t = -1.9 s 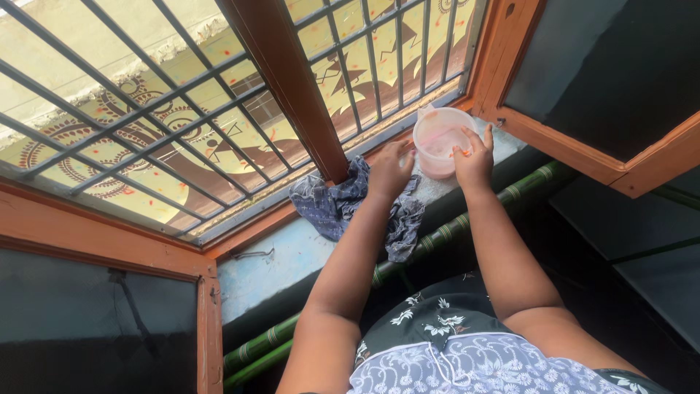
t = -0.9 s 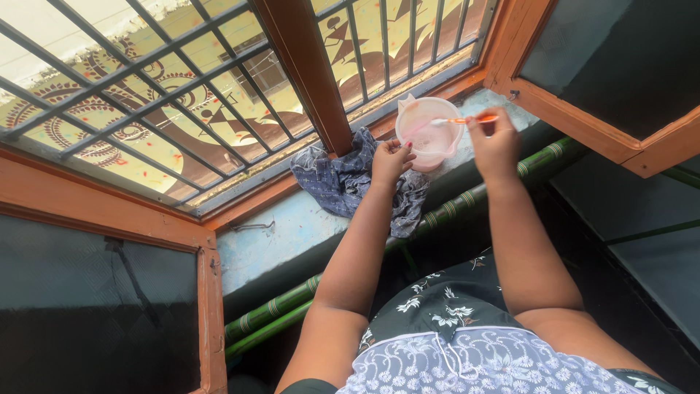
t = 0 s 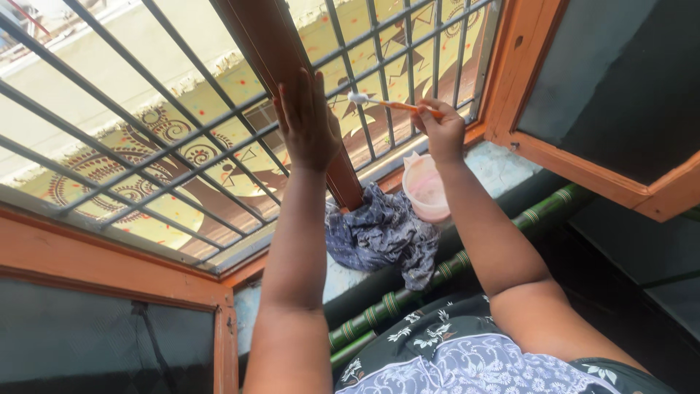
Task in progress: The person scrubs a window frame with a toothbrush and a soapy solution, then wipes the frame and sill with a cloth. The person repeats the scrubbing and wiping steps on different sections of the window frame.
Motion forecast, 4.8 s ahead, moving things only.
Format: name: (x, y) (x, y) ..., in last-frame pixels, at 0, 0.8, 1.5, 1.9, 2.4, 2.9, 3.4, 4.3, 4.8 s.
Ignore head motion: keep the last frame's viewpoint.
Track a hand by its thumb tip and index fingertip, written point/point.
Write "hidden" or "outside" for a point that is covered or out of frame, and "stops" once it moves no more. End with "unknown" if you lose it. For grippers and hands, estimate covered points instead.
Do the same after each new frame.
orange and white toothbrush: (396, 106) (403, 94) (500, 38) (481, 47) (455, 169) (433, 201) (416, 204) stops
translucent pink plastic mug: (429, 188) (429, 188) (429, 188) (429, 188) (429, 188) (429, 188) (434, 190) (427, 196) (399, 185)
blue-grey patterned cloth: (380, 234) (380, 234) (380, 234) (380, 234) (380, 234) (380, 234) (380, 234) (355, 239) (354, 237)
left hand: (323, 106)/(314, 73) (330, 109)/(333, 76) (331, 109)/(336, 78) (328, 109)/(332, 78) (323, 110)/(328, 79) (349, 143)/(347, 115) (389, 251)/(380, 232) (366, 259)/(363, 245) (356, 256)/(355, 244)
right hand: (420, 107)/(419, 102) (420, 124)/(423, 126) (489, 75)/(487, 86) (472, 86)/(472, 96) (480, 175)/(484, 166) (442, 197)/(443, 190) (450, 182)/(467, 156) (444, 186)/(465, 178) (408, 200)/(438, 170)

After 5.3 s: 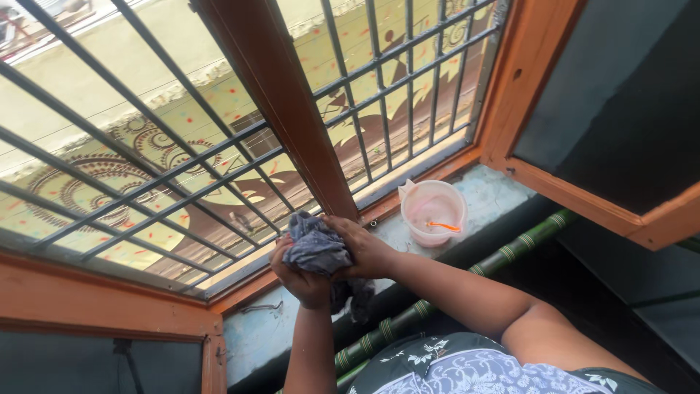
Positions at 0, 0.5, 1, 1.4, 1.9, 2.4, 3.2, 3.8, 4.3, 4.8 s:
blue-grey patterned cloth: (323, 252) (365, 134) (330, 91) (337, 92) (428, 37) (489, 14) (457, 16) (458, 27) (430, 49) (418, 76)
left hand: (305, 253)/(291, 247) (320, 182)/(306, 162) (352, 157)/(307, 134) (383, 135)/(333, 105) (420, 117)/(426, 61) (459, 43)/outside (464, 41)/(451, 30) (452, 76)/(447, 57) (414, 101)/(412, 90) (405, 120)/(418, 71)
right hand: (333, 278)/(327, 218) (382, 112)/(367, 91) (312, 125)/(300, 101) (332, 106)/(325, 91) (420, 50)/(423, 24) (425, 47)/outside (433, 55)/(443, 38) (433, 74)/(449, 32) (401, 88)/(423, 44) (403, 56)/(398, 40)

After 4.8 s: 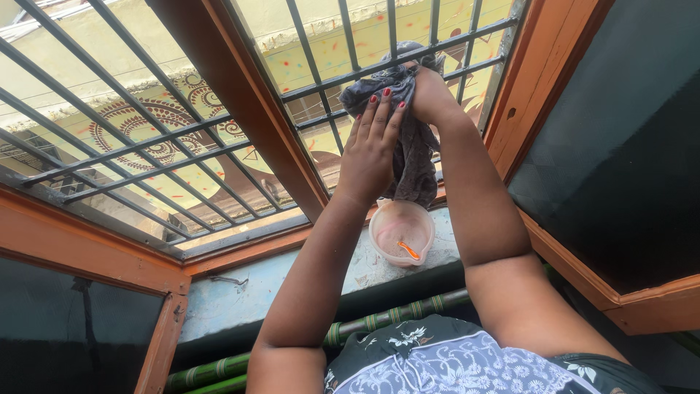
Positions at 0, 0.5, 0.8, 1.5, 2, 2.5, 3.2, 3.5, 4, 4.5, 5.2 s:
blue-grey patterned cloth: (396, 107) (404, 92) (432, 110) (439, 86) (430, 84) (390, 100) (427, 97) (418, 100) (381, 124) (335, 154) (264, 249)
left hand: (381, 146)/(399, 104) (394, 141)/(386, 100) (399, 140)/(408, 119) (386, 137)/(390, 122) (389, 127)/(392, 116) (333, 108)/(318, 103) (377, 105)/(349, 86) (366, 118)/(357, 96) (336, 125)/(327, 109) (311, 181)/(303, 162) (266, 251)/(257, 238)
right hand: (395, 87)/(395, 72) (397, 100)/(407, 73) (439, 117)/(476, 99) (492, 63)/(478, 47) (452, 48)/(450, 46) (383, 101)/(420, 67) (382, 97)/(401, 77) (387, 96)/(402, 79) (345, 122)/(351, 96) (308, 165)/(311, 144) (269, 251)/(269, 235)

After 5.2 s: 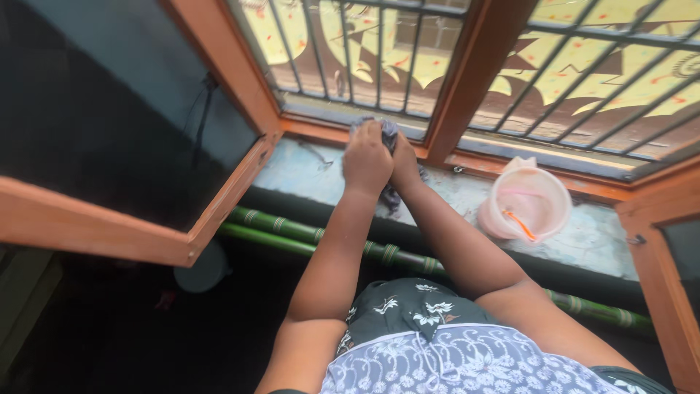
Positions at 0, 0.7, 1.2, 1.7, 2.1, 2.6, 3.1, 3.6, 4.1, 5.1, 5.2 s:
orange and white toothbrush: (520, 224) (520, 224) (520, 224) (540, 220) (559, 217) (586, 211) (597, 148) (555, 139) (544, 144) (543, 143) (557, 129)
translucent pink plastic mug: (526, 204) (526, 204) (526, 204) (525, 209) (524, 211) (548, 218) (548, 218) (548, 218) (548, 218) (538, 217) (533, 216)
blue-grey patterned cloth: (383, 142) (380, 154) (393, 175) stops
left hand: (381, 145)/(378, 127) (367, 178)/(360, 149) (488, 177)/(474, 162) (496, 191)/(486, 189) (496, 192)/(484, 189) (508, 160)/(498, 140) (493, 118)/(502, 98) (473, 116)/(490, 79) (461, 117)/(492, 84) (498, 199)/(495, 175) (490, 199)/(490, 183)
right hand: (375, 146)/(381, 131) (369, 184)/(369, 148) (524, 191)/(541, 184) (522, 218)/(518, 216) (517, 229)/(521, 217) (592, 215)/(591, 211) (608, 164)/(610, 155) (570, 142)/(570, 143) (559, 147)/(562, 149) (568, 140)/(573, 144) (571, 133)/(574, 134)

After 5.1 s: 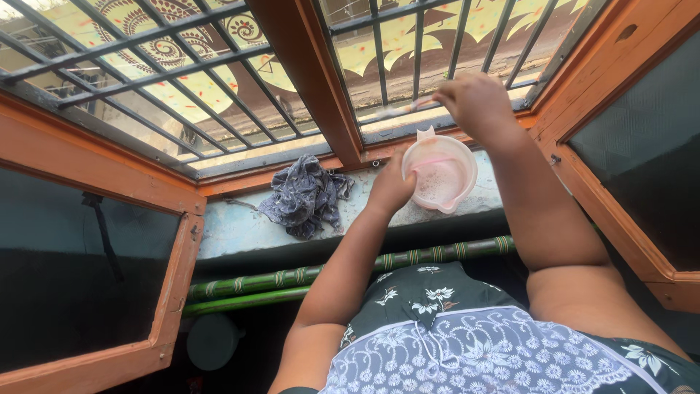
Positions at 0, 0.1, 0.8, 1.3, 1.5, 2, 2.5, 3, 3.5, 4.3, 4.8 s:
orange and white toothbrush: (413, 105) (416, 89) (431, 35) (423, 56) (414, 115) (421, 139) (442, 104) (453, 80) (462, 80) (456, 49) (455, 105)
translucent pink plastic mug: (440, 172) (439, 172) (388, 171) (388, 170) (389, 170) (390, 171) (396, 169) (405, 168) (406, 167) stops
left hand: (414, 167)/(402, 146) (409, 170)/(404, 154) (360, 164)/(357, 154) (360, 154)/(360, 149) (359, 154)/(360, 149) (361, 153)/(363, 150) (366, 152)/(369, 147) (374, 149)/(378, 144) (374, 148)/(377, 145) (378, 149)/(380, 145) (380, 146)/(383, 142)
right hand: (437, 91)/(444, 92) (434, 85)/(439, 84) (464, 43)/(462, 44) (454, 58)/(455, 60) (444, 103)/(443, 103) (442, 134)/(431, 136) (472, 100)/(461, 98) (478, 78)/(482, 83) (488, 79)/(479, 83) (491, 59)/(486, 58) (467, 105)/(460, 106)

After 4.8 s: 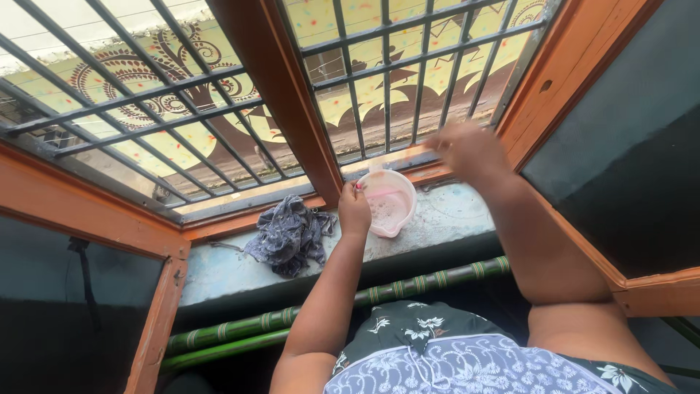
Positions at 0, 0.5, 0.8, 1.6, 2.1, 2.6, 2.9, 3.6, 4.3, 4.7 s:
orange and white toothbrush: (421, 148) (434, 143) (440, 149) (440, 155) (434, 201) (455, 144) (481, 83) (461, 144) (497, 97) (485, 121)
translucent pink plastic mug: (386, 201) (394, 202) (398, 202) (399, 201) (420, 199) stops
left hand: (358, 187)/(360, 183) (366, 185)/(369, 182) (369, 182)/(372, 180) (371, 182)/(374, 179) (397, 175)/(399, 174) stops
right hand: (432, 148)/(426, 149) (450, 146)/(443, 142) (461, 143)/(466, 147) (458, 158)/(464, 161) (442, 193)/(442, 191) (467, 146)/(470, 149) (503, 101)/(507, 97) (480, 150)/(482, 148) (516, 102)/(521, 107) (500, 124)/(507, 129)

